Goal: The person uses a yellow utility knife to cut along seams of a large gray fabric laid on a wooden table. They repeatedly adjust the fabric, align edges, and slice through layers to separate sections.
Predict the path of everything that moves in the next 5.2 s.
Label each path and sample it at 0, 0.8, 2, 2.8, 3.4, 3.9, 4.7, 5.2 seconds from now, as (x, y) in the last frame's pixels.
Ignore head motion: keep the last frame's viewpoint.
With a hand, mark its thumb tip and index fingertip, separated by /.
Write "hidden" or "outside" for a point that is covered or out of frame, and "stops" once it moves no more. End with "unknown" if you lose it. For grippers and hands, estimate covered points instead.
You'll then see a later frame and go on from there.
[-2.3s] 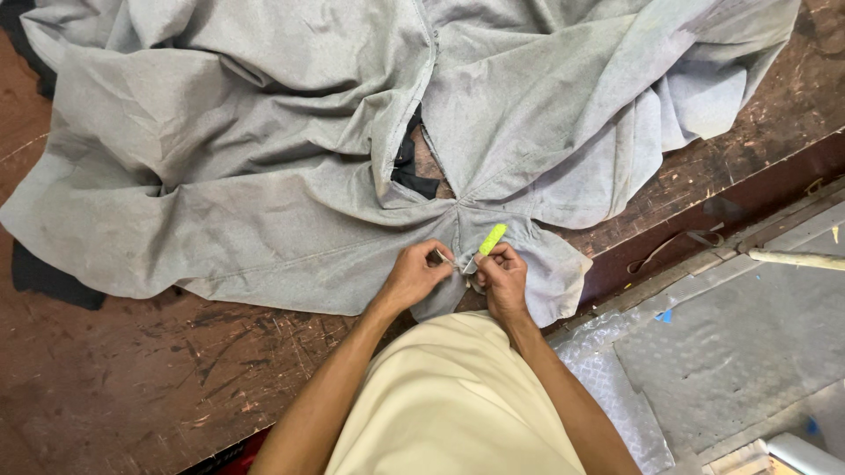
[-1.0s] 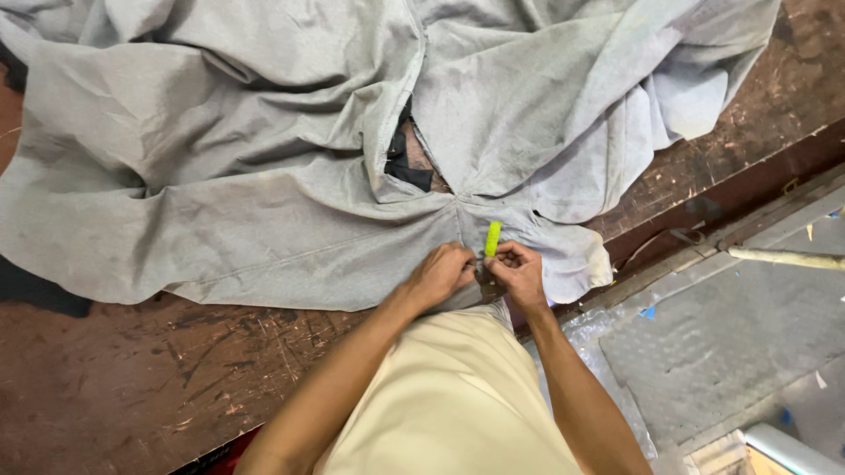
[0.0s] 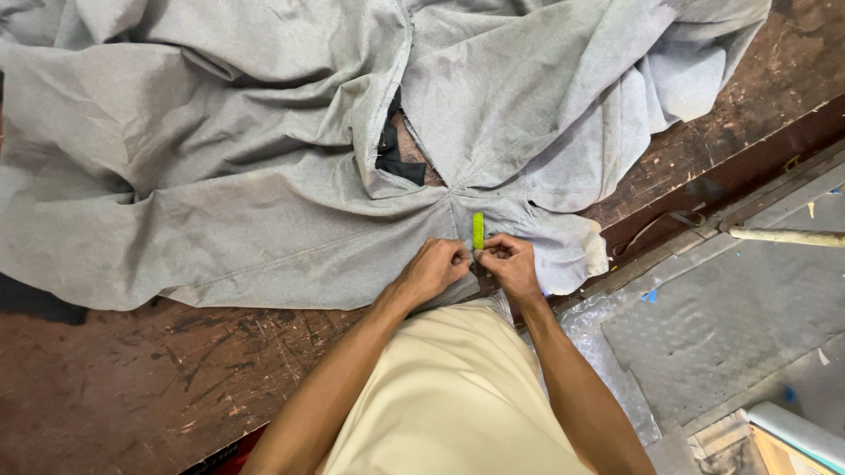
yellow utility knife: (478, 234) (477, 232) (485, 226) (483, 222) (470, 215) (470, 212) (473, 204) (466, 208)
left hand: (464, 266)/(463, 259) (461, 263)/(460, 257) (459, 259)/(457, 250) (424, 243)/(419, 234) (433, 239)/(426, 228) (430, 239)/(424, 230) (434, 239)/(428, 222) (434, 230)/(432, 225)
right hand: (476, 252)/(478, 248) (475, 253)/(477, 249) (481, 245)/(484, 240) (479, 243)/(480, 240) (462, 234)/(469, 231) (461, 229)/(468, 228) (468, 225)/(473, 222) (454, 224)/(463, 222)

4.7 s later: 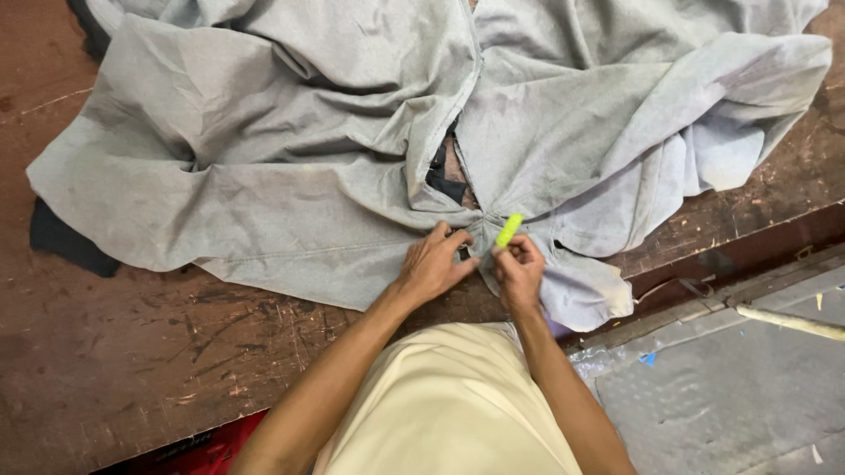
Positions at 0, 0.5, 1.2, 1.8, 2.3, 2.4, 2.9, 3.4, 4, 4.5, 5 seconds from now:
left hand: (469, 259)/(465, 243) (471, 250)/(469, 245) (462, 244)/(461, 236) (462, 236)/(462, 232) (444, 232)/(450, 221) (453, 236)/(462, 222) (466, 247)/(466, 241) (468, 239)/(466, 242) (466, 235)/(464, 231) (461, 229)/(458, 225) (467, 254)/(470, 242)
right hand: (498, 253)/(504, 250) (485, 249)/(494, 249) (491, 245)/(498, 244) (495, 238)/(501, 241) (499, 241)/(506, 240) (504, 239)/(511, 237) (494, 238)/(502, 236) (488, 237)/(496, 239) (490, 236)/(498, 236) (495, 236)/(502, 237) (498, 256)/(501, 250)

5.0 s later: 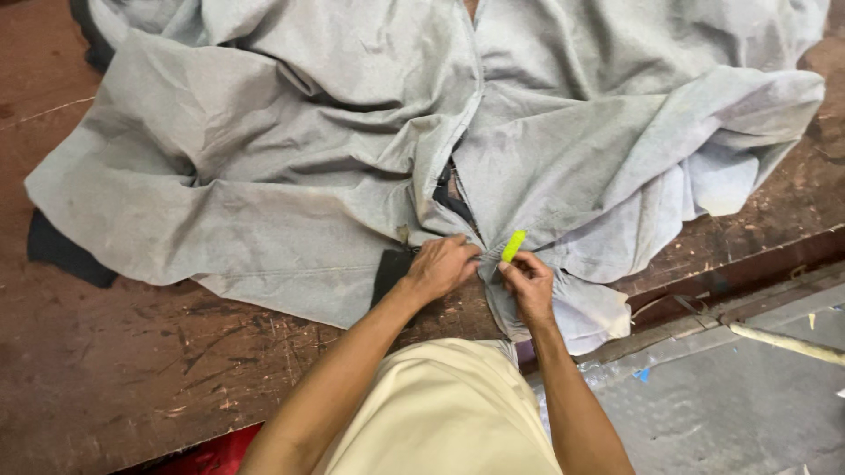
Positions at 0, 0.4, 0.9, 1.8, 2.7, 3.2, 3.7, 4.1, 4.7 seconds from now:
yellow utility knife: (511, 248) (518, 291) (481, 281) (484, 285) (494, 289) (497, 285) (483, 282) (478, 277) (478, 276)
left hand: (473, 263)/(476, 252) (476, 259)/(477, 251) (477, 256)/(476, 254) (475, 252)/(475, 246) (473, 248)/(474, 245) (480, 257)/(476, 250) (479, 248)/(473, 244) stops
right hand: (503, 266)/(506, 260) (529, 277)/(519, 267) (492, 264)/(498, 250) (490, 265)/(495, 254) (498, 268)/(502, 257) (502, 260)/(508, 251) (491, 258)/(498, 248) stops

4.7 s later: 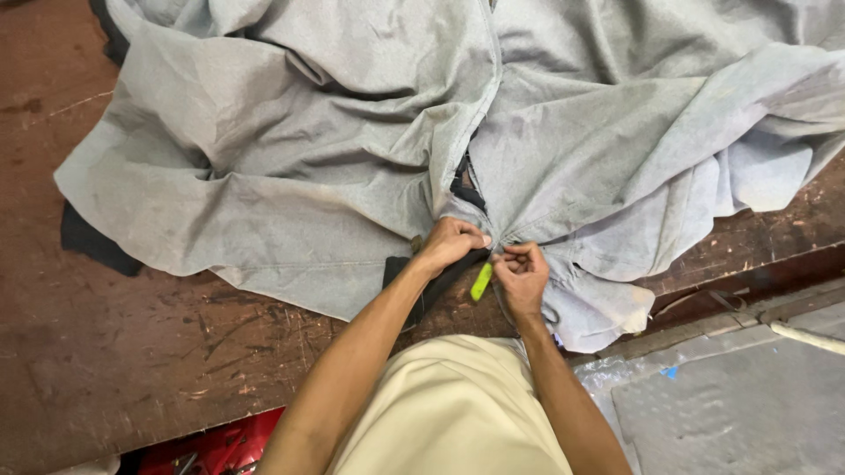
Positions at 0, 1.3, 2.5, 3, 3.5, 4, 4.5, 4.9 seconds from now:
yellow utility knife: (483, 277) (502, 284) (543, 265) (526, 293) stops
left hand: (487, 242)/(484, 242) (487, 255)/(480, 250) (485, 264)/(488, 252) (480, 266)/(480, 259) (481, 269)/(484, 247) (477, 271)/(476, 257) (474, 277)/(472, 266) (477, 273)/(481, 261)
right hand: (495, 258)/(506, 253) (515, 264)/(520, 254) (546, 244)/(548, 229) (531, 272)/(532, 261) stops

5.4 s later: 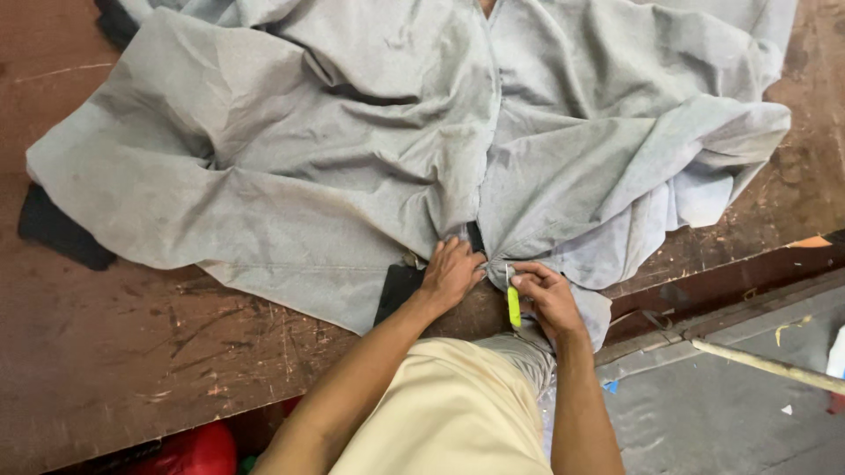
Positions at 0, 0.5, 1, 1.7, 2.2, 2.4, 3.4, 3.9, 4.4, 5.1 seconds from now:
yellow utility knife: (512, 301) (512, 260) (513, 271) (516, 273) (522, 266) (521, 258) (495, 229) (513, 268) (509, 276) (530, 249)
large gray fabric cover: (461, 162) (464, 169) (461, 165) (460, 172) (466, 175) (464, 174) (474, 165) stops
left hand: (482, 275)/(483, 263) (483, 275)/(479, 262) (483, 271)/(478, 265) (485, 272)/(482, 265) (485, 271)/(482, 264) (481, 263)/(478, 259) (487, 253)/(478, 244) (477, 259)/(481, 246) (485, 248)/(479, 244) (486, 242)/(482, 244)
right hand: (517, 282)/(512, 270) (501, 238)/(497, 229) (496, 260)/(491, 252) (496, 261)/(489, 253) (503, 250)/(499, 243) (505, 240)/(501, 232) (491, 205)/(490, 196) (503, 244)/(499, 235) (498, 253)/(495, 246) (526, 231)/(517, 221)

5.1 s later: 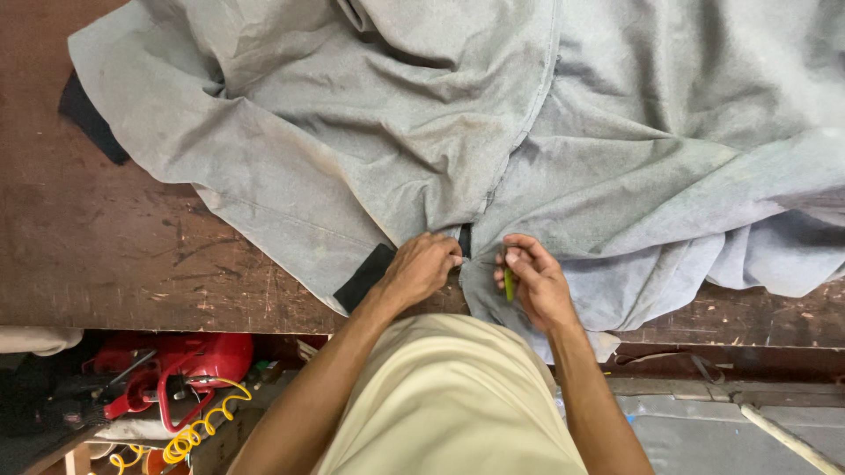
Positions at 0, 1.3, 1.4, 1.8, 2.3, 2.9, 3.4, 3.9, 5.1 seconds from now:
yellow utility knife: (508, 278) hidden hidden hidden (498, 277) (495, 269) (490, 269) (486, 269) hidden
left hand: (458, 258)/(456, 258) (447, 249)/(444, 251) (447, 250)/(443, 253) (447, 251)/(443, 251) (444, 250)/(440, 249) (444, 250)/(441, 249) (443, 249)/(440, 249) (436, 251)/(434, 249) (440, 271)/(444, 256)
right hand: (511, 256)/(505, 240) (484, 271)/(461, 260) (487, 269)/(466, 258) (469, 271)/(451, 265) (477, 271)/(460, 265) (471, 267)/(453, 260) (465, 268)/(451, 262) (461, 269)/(448, 264) (456, 280)/(467, 260)

